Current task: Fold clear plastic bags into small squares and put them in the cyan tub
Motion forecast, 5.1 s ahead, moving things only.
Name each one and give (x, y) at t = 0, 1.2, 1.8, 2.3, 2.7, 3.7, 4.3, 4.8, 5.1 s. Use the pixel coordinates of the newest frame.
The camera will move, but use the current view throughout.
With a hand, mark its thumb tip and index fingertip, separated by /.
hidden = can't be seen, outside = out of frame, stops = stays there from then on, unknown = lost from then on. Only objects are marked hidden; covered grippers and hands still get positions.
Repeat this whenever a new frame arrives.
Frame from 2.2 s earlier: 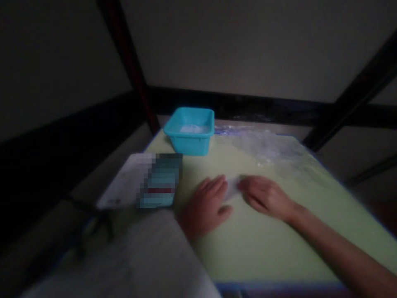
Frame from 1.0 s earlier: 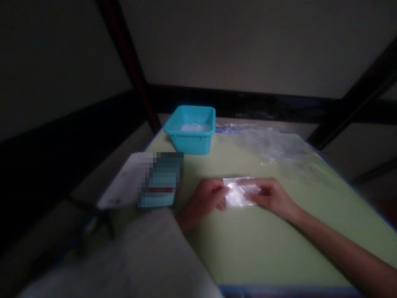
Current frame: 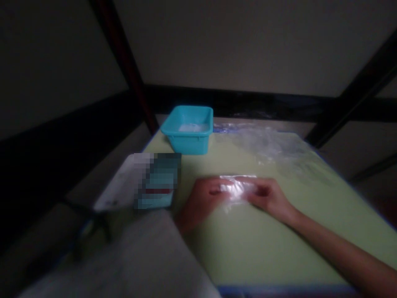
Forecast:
small folded clear plastic bag: (238, 189) (237, 185) (237, 185) (240, 196) (241, 191) (239, 188) (240, 188) (241, 188) (246, 183)
cyan plastic tub: (189, 129) (189, 129) (189, 129) (189, 129) (189, 129) (189, 129) (190, 130) (190, 124) (205, 128)
left hand: (233, 195)/(234, 187) (229, 193)/(230, 176) (234, 197)/(229, 171) (231, 189)/(227, 171) (234, 200)/(231, 174) (217, 168)/(213, 160) (185, 148)/(186, 137) (185, 146)/(186, 146) (200, 154)/(198, 150)
right hand: (241, 197)/(235, 182) (239, 196)/(233, 180) (240, 195)/(234, 177) (245, 199)/(236, 184) (245, 189)/(240, 174) (240, 193)/(235, 181) (242, 193)/(236, 181) (241, 193)/(236, 180) (249, 189)/(242, 175)

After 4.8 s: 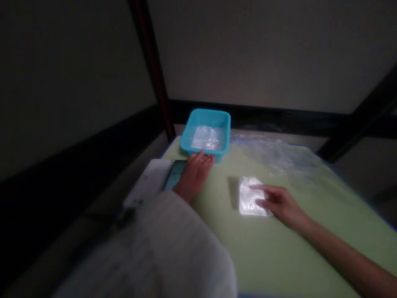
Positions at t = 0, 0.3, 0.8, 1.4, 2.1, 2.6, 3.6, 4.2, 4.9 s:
small folded clear plastic bag: (252, 197) (260, 192) (274, 149) (232, 154) (231, 153) (230, 152) (231, 152) stops
cyan plastic tub: (207, 134) (221, 139) (237, 150) (239, 152) stops
left hand: (200, 154)/(201, 154) (214, 162)/(213, 158) (230, 180)/(225, 178) (233, 180)/(229, 175) (235, 180)/(231, 169) stops
right hand: (254, 202)/(248, 190) (261, 199)/(254, 185) (286, 158)/(282, 145) (236, 161)/(229, 157) (232, 165)/(230, 162) (229, 165)/(228, 156) (234, 169)/(223, 172) (231, 174)/(219, 174) (238, 175)/(225, 176)

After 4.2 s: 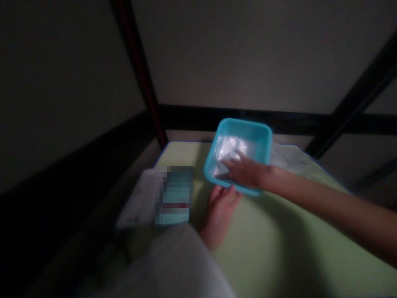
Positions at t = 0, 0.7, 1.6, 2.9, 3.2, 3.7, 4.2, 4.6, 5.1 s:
small folded clear plastic bag: (231, 156) (232, 155) (230, 157) (230, 158) (229, 159) (214, 152) stops
cyan plastic tub: (239, 156) (240, 157) (237, 156) (236, 157) (233, 156) (218, 149) (212, 150) (211, 149) (208, 145)
left hand: (237, 186)/(233, 176) (238, 186)/(233, 176) (236, 183)/(231, 177) (235, 182)/(229, 181) (233, 181)/(228, 180) (214, 169)/(210, 174) (215, 163)/(210, 163) (217, 164)/(211, 161) (205, 162)/(205, 155)
right hand: (231, 179)/(218, 179) (238, 179)/(224, 181) (242, 179)/(227, 180) (249, 172)/(235, 178) (250, 172)/(239, 177) (260, 157)/(246, 157) (280, 167)/(267, 164) (286, 170)/(275, 169) (284, 163)/(278, 160)

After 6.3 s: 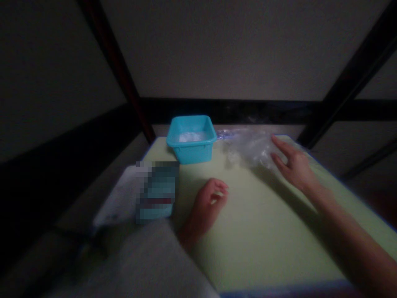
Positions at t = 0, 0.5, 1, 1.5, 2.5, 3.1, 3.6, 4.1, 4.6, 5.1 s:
large clear plastic bag: (253, 150) (262, 141) (252, 148) (250, 148) (232, 182) (243, 190) (238, 183) (248, 201) (244, 213) (246, 224)
left hand: (227, 197)/(226, 192) (228, 199)/(227, 194) (230, 201)/(228, 197) (231, 202)/(228, 198) (205, 178)/(204, 169) (224, 190)/(216, 175) (223, 180)/(224, 183) (229, 184)/(227, 192) (210, 184)/(206, 169) (230, 204)/(230, 182)
right hand: (271, 155)/(268, 139) (273, 154)/(286, 133) (260, 163)/(259, 157) (266, 156)/(264, 150) (271, 203)/(257, 200) (256, 183)/(248, 170) (251, 167)/(252, 170) (251, 168)/(250, 169) (266, 162)/(261, 158) (230, 199)/(222, 179)

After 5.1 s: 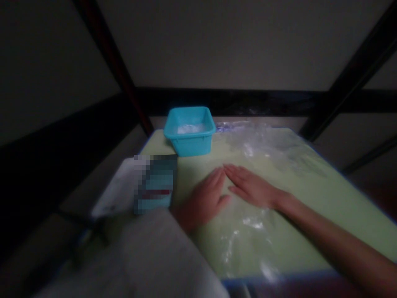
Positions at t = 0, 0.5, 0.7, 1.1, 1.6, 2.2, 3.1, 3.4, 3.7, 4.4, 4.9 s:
left hand: (229, 196)/(230, 174) (230, 207)/(234, 188) (235, 203)/(240, 202) (227, 196)/(221, 220) (232, 208)/(235, 181) (229, 200)/(230, 178) unknown

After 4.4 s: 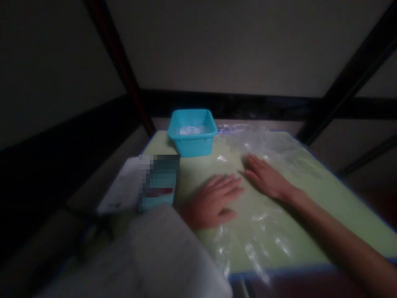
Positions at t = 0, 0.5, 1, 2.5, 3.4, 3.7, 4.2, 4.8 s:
large clear plastic bag: (248, 215) (251, 215) (251, 218) (252, 218) (252, 216) (251, 216) (250, 217) (246, 207)
left hand: (235, 215)/(245, 192) (250, 222)/(247, 195) (232, 188)/(231, 170) (237, 199)/(231, 177) (230, 192)/(224, 174) (226, 189)/(220, 173) (245, 203)/(245, 184) (225, 183)/(222, 168)
right hand: (245, 173)/(244, 159) (247, 170)/(245, 175) (235, 178)/(231, 164) (231, 188)/(230, 170) unknown

